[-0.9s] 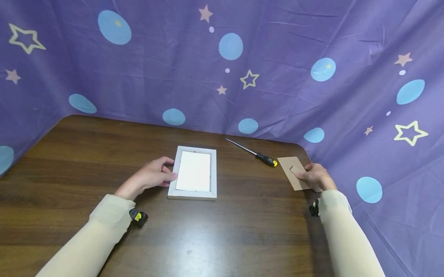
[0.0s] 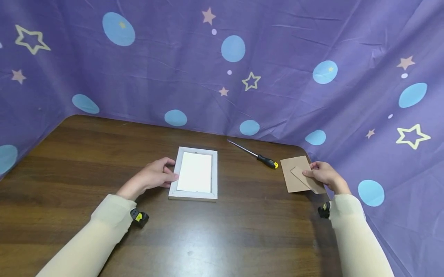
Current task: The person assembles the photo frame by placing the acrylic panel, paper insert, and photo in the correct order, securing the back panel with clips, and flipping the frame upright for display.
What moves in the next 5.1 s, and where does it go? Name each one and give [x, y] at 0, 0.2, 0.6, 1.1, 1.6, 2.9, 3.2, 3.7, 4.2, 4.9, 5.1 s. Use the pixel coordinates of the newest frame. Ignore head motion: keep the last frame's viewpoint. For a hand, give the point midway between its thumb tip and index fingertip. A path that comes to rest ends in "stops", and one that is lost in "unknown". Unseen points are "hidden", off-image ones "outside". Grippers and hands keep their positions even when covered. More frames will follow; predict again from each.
brown photo frame back panel with stand: [298, 174] [298, 173] [294, 165] [278, 156] [258, 156] [211, 164] [205, 166] [200, 168] [197, 169] stops
right hand: [301, 171] [301, 168] [297, 158] [282, 149] [262, 149] [217, 157] [211, 159] [206, 161] [203, 162] stops

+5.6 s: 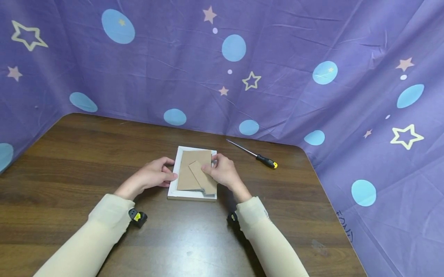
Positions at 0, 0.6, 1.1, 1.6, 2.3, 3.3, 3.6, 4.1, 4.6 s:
right hand: [202, 163] [202, 163] [203, 162] [202, 163] [201, 164] [199, 165] [200, 166] [218, 161] [256, 155]

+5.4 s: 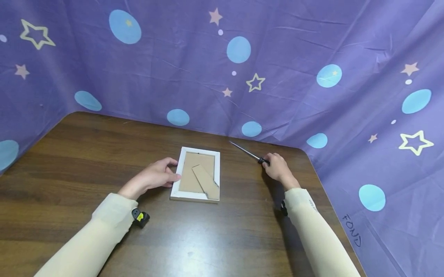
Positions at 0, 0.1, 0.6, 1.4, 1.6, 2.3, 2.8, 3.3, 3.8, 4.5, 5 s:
screwdriver with black and yellow handle: [257, 158] [257, 158] [251, 154] [235, 160] [235, 160] [233, 161] [233, 161] [233, 161] [232, 158] [230, 160] [229, 162]
right hand: [259, 161] [259, 160] [248, 155] [233, 160] [233, 161] [231, 161] [231, 162] [231, 162] [229, 159] [226, 161] [225, 163]

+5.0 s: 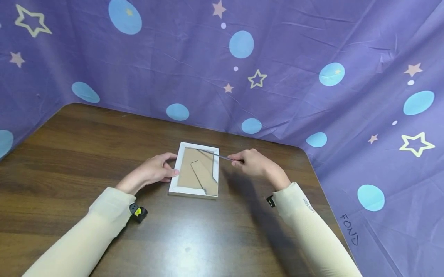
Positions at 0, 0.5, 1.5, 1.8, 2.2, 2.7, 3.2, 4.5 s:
screwdriver with black and yellow handle: [229, 159] [227, 161] [224, 163] [223, 164] [221, 166] stops
right hand: [225, 160] [223, 162] [221, 167] [220, 168] [221, 168] [222, 170] [221, 171] [217, 167]

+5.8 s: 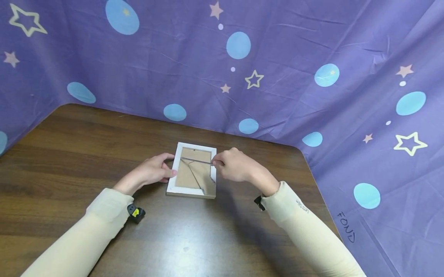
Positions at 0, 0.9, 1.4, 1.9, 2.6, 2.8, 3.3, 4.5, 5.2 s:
screwdriver with black and yellow handle: [212, 163] [209, 159] [202, 147] [199, 139] [212, 148] [214, 150] [218, 154] [219, 163] [219, 164]
right hand: [209, 166] [206, 160] [203, 150] [199, 140] [210, 148] [212, 149] [215, 155] [216, 165] [217, 166]

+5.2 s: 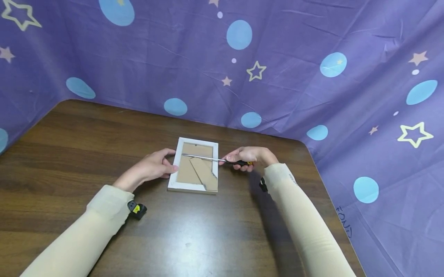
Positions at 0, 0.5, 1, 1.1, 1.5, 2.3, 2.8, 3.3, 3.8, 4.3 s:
screwdriver with black and yellow handle: [221, 160] [220, 161] [233, 155] [235, 157] [242, 168] [245, 177] [244, 178] [243, 178] stops
right hand: [218, 162] [217, 163] [229, 156] [231, 158] [237, 170] [239, 180] [238, 180] stops

